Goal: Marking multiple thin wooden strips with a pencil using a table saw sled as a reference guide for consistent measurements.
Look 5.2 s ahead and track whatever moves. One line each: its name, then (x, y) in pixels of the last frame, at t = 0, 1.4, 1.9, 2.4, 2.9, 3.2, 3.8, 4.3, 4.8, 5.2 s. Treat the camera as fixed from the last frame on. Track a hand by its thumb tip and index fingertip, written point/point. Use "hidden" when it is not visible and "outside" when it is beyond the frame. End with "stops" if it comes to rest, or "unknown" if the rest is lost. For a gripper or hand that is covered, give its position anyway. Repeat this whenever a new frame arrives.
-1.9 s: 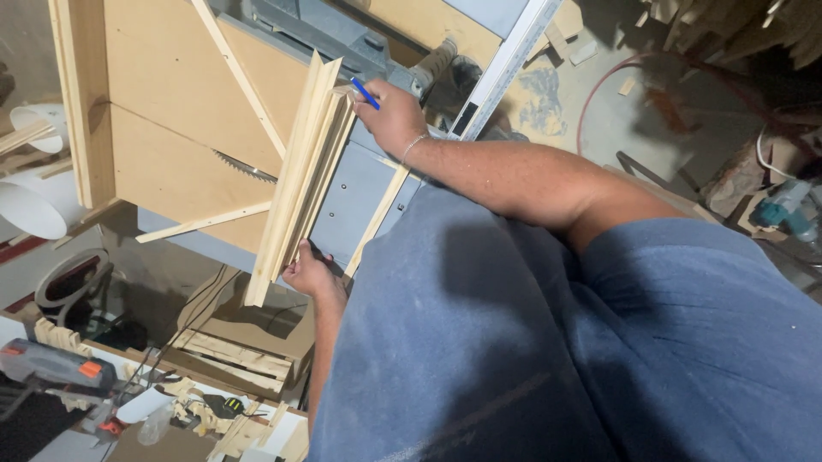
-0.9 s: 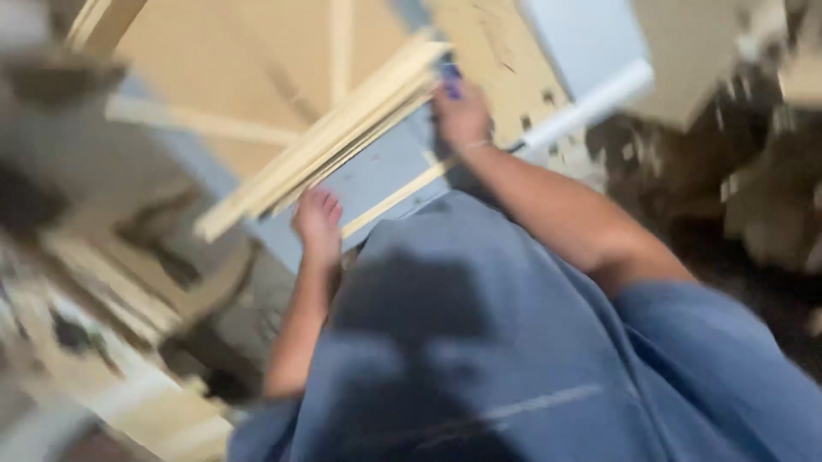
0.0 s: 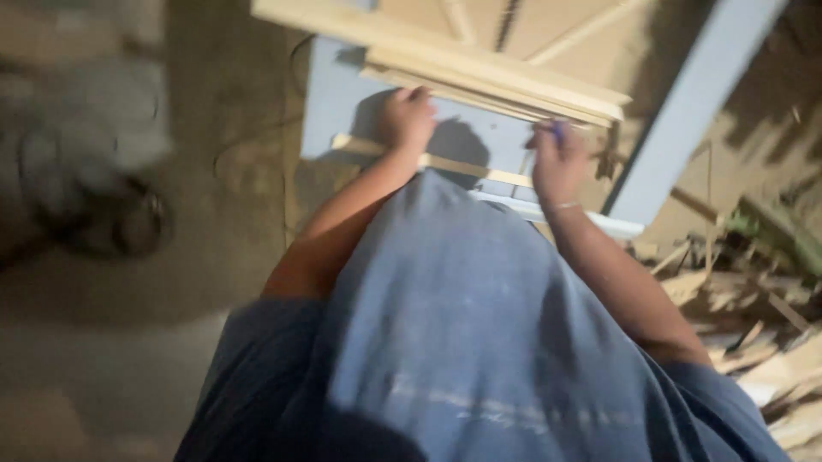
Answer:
blue pencil: (559, 132) (592, 143) (590, 142) (581, 138) (596, 147) (602, 148) (441, 136) (364, 108) (357, 116) (468, 129)
left hand: (426, 95)/(433, 103) (401, 80)/(394, 85) (396, 79)/(383, 83) (394, 82)/(385, 87) (410, 91)/(409, 91) (424, 97)/(425, 107) (423, 103)/(425, 104) (419, 98)/(421, 104) (415, 93)/(416, 103) (422, 96)/(421, 100)
right hand: (542, 131)/(535, 131) (592, 140)/(582, 130) (588, 138)/(580, 128) (579, 130)/(572, 121) (570, 140)/(578, 137) (579, 135)/(578, 137) (416, 126)/(410, 122) (386, 130)/(362, 125) (370, 140)/(354, 140) (376, 127)/(365, 130)

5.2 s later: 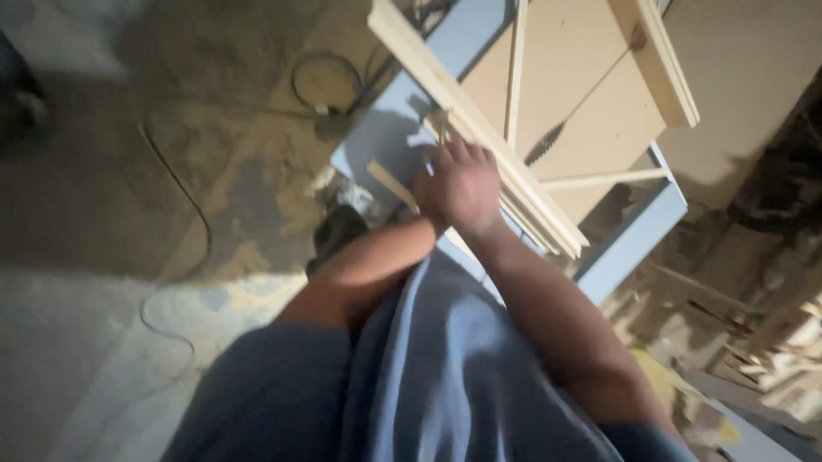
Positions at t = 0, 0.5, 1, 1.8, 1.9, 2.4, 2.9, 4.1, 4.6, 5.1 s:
blue pencil: (496, 209) (555, 260) (562, 260) (491, 275) (484, 270) (513, 278) (532, 243) (543, 295) (537, 273) (539, 260)
thin mitered wooden strip: hidden hidden (489, 194) (451, 206) (456, 207) (459, 199) (475, 184) (481, 191) stops
thin mitered wooden strip: hidden hidden (500, 203) (459, 216) (464, 217) (469, 210) (472, 196) (455, 225) (471, 224) (479, 232)
left hand: (456, 161)/(448, 163) (445, 155)/(437, 143) (433, 141)/(435, 108) (407, 143)/(412, 131) (410, 152)/(414, 137) (401, 160)/(408, 147) (410, 151)/(417, 143) (401, 166)/(391, 157) (418, 176)/(420, 165) (424, 195)/(423, 193)
right hand: (445, 169)/(431, 165) (556, 258)/(553, 260) (553, 262)/(557, 247) (485, 278)/(495, 267) (486, 273)/(489, 264) (512, 282)/(522, 280) (536, 244)/(540, 246) (533, 289)/(530, 284) (524, 266)/(522, 266) (538, 266)/(542, 255)

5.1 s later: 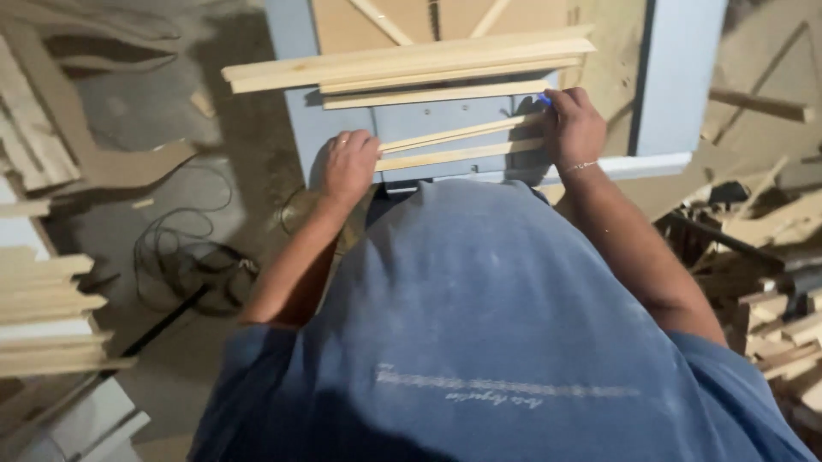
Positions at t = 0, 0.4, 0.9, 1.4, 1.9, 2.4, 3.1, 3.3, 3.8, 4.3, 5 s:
blue pencil: (545, 100) (457, 108) (590, 59) (473, 106) (442, 90) (524, 110) (560, 83) (565, 90) (574, 81) (568, 79) (591, 72)
thin mitered wooden strip: (437, 95) (416, 98) (614, 10) (490, 102) (464, 87) (452, 84) stops
thin mitered wooden strip: (456, 133) (419, 146) (378, 151) (272, 133) (320, 131) (416, 120) (451, 98) (451, 95) (435, 95) (438, 96) (445, 93)
left hand: (381, 151)/(373, 153) (355, 161)/(353, 154) (317, 197)/(308, 189) (275, 232)/(274, 232) (273, 207)/(262, 200) (339, 143)/(332, 135) (364, 111)/(345, 110) (368, 107)/(352, 109) (358, 106)/(343, 112) (363, 96)/(358, 97) (363, 105)/(381, 99)
right hand: (549, 107)/(545, 92) (482, 106)/(477, 102) (556, 58)/(571, 68) (448, 112)/(454, 120) (421, 96)/(422, 110) (511, 97)/(504, 104) (532, 79)/(542, 93) (543, 85)/(552, 95) (544, 86)/(559, 86) (545, 81)/(557, 84) (574, 72)/(580, 81)

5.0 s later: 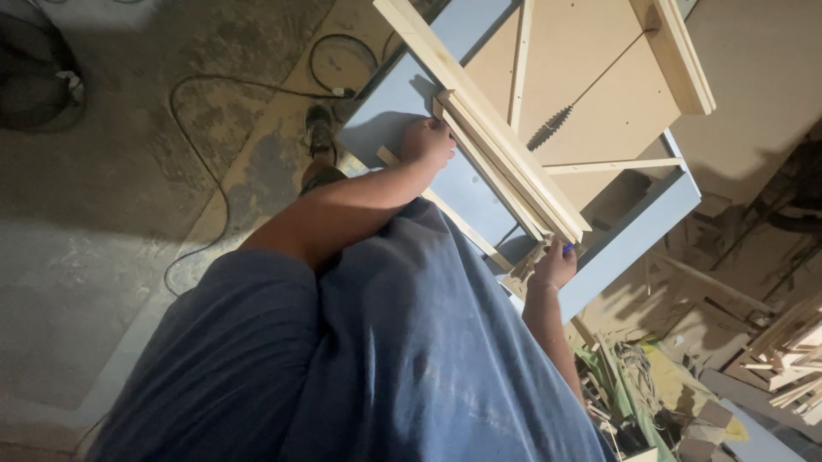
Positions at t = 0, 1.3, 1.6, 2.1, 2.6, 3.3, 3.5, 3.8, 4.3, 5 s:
blue pencil: (566, 250) (514, 213) (548, 237) (558, 249) (557, 250) (559, 252) (558, 251) (550, 247) (508, 214) (499, 206)
left hand: (442, 128)/(454, 137) (451, 122)/(442, 107) (448, 117)/(444, 108) (447, 117)/(446, 111) (446, 113)/(449, 114) (447, 114)/(450, 108) (447, 114)/(451, 111) (449, 114)/(450, 111) (448, 111)/(449, 107) (443, 120)/(442, 105)
right hand: (559, 241)/(556, 249) (520, 211)/(517, 200) (542, 236)/(549, 218) (555, 242)/(558, 229) (552, 242)/(556, 228) (554, 242)/(557, 229) (553, 242)/(557, 227) (550, 241)/(554, 227) (516, 218)/(519, 188) (506, 205)/(510, 179)

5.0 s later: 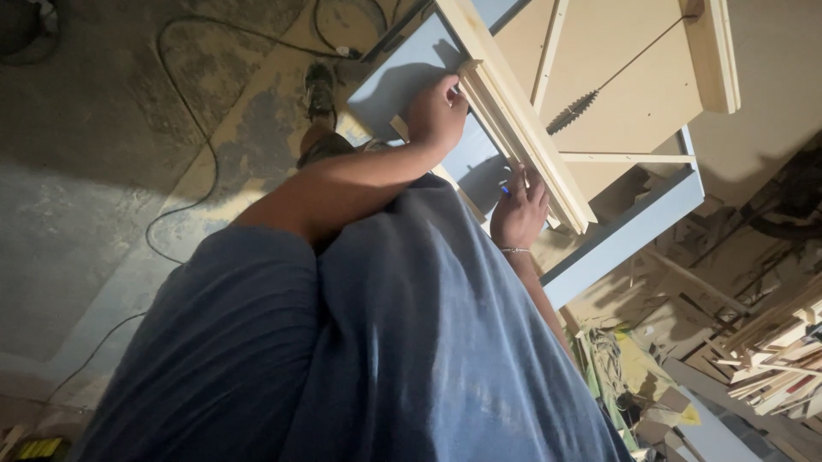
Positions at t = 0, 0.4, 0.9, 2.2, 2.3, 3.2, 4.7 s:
blue pencil: (505, 190) (505, 190) (505, 187) (498, 184) (491, 177) (503, 180) (503, 178)
thin mitered wooden strip: (509, 153) (510, 151) (534, 165) (520, 174) (519, 166) (503, 141) (529, 165)
thin mitered wooden strip: (501, 157) (502, 155) (528, 170) (515, 179) (514, 171) (497, 145) (524, 170)
left hand: (458, 95)/(458, 78) (459, 95)/(457, 73) (520, 152)/(551, 140) (488, 154)/(529, 149) (501, 155)/(524, 147) (465, 91)/(454, 66) (508, 149)/(533, 135)
right hand: (511, 190)/(519, 163) (512, 188)/(521, 163) (505, 190)/(520, 167) (508, 187)/(511, 175) (502, 184)/(504, 169) (507, 183)/(518, 157) (518, 179)/(518, 169)

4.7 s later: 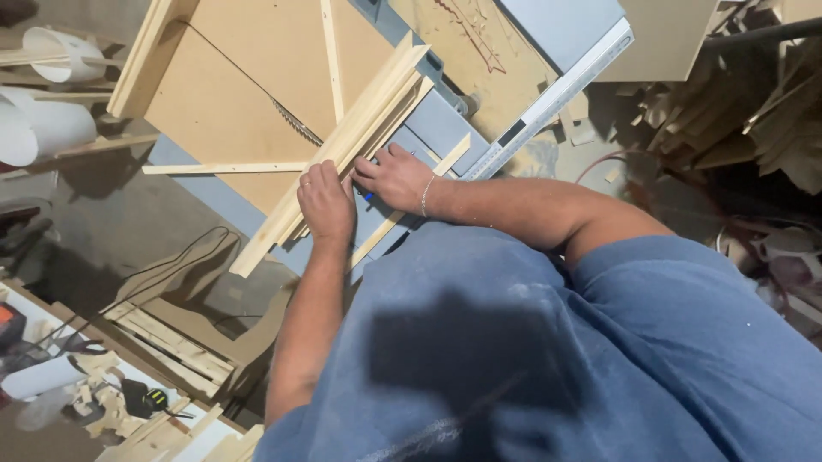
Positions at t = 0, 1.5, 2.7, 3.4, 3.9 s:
blue pencil: (369, 198) (438, 107) (446, 71) (456, 111) (408, 202)
thin mitered wooden strip: (361, 155) (362, 156) (356, 159) (260, 257) (275, 350)
thin mitered wooden strip: (367, 159) (367, 162) (369, 170) (385, 192) (363, 218)
left hand: (351, 178)/(329, 164) (348, 179)/(329, 169) (357, 205)/(341, 191) (271, 297)/(265, 297) (295, 367)/(301, 349)
right hand: (369, 178)/(361, 177) (433, 109)/(427, 99) (436, 98)/(437, 89) (460, 126)/(452, 110) (412, 204)/(398, 194)

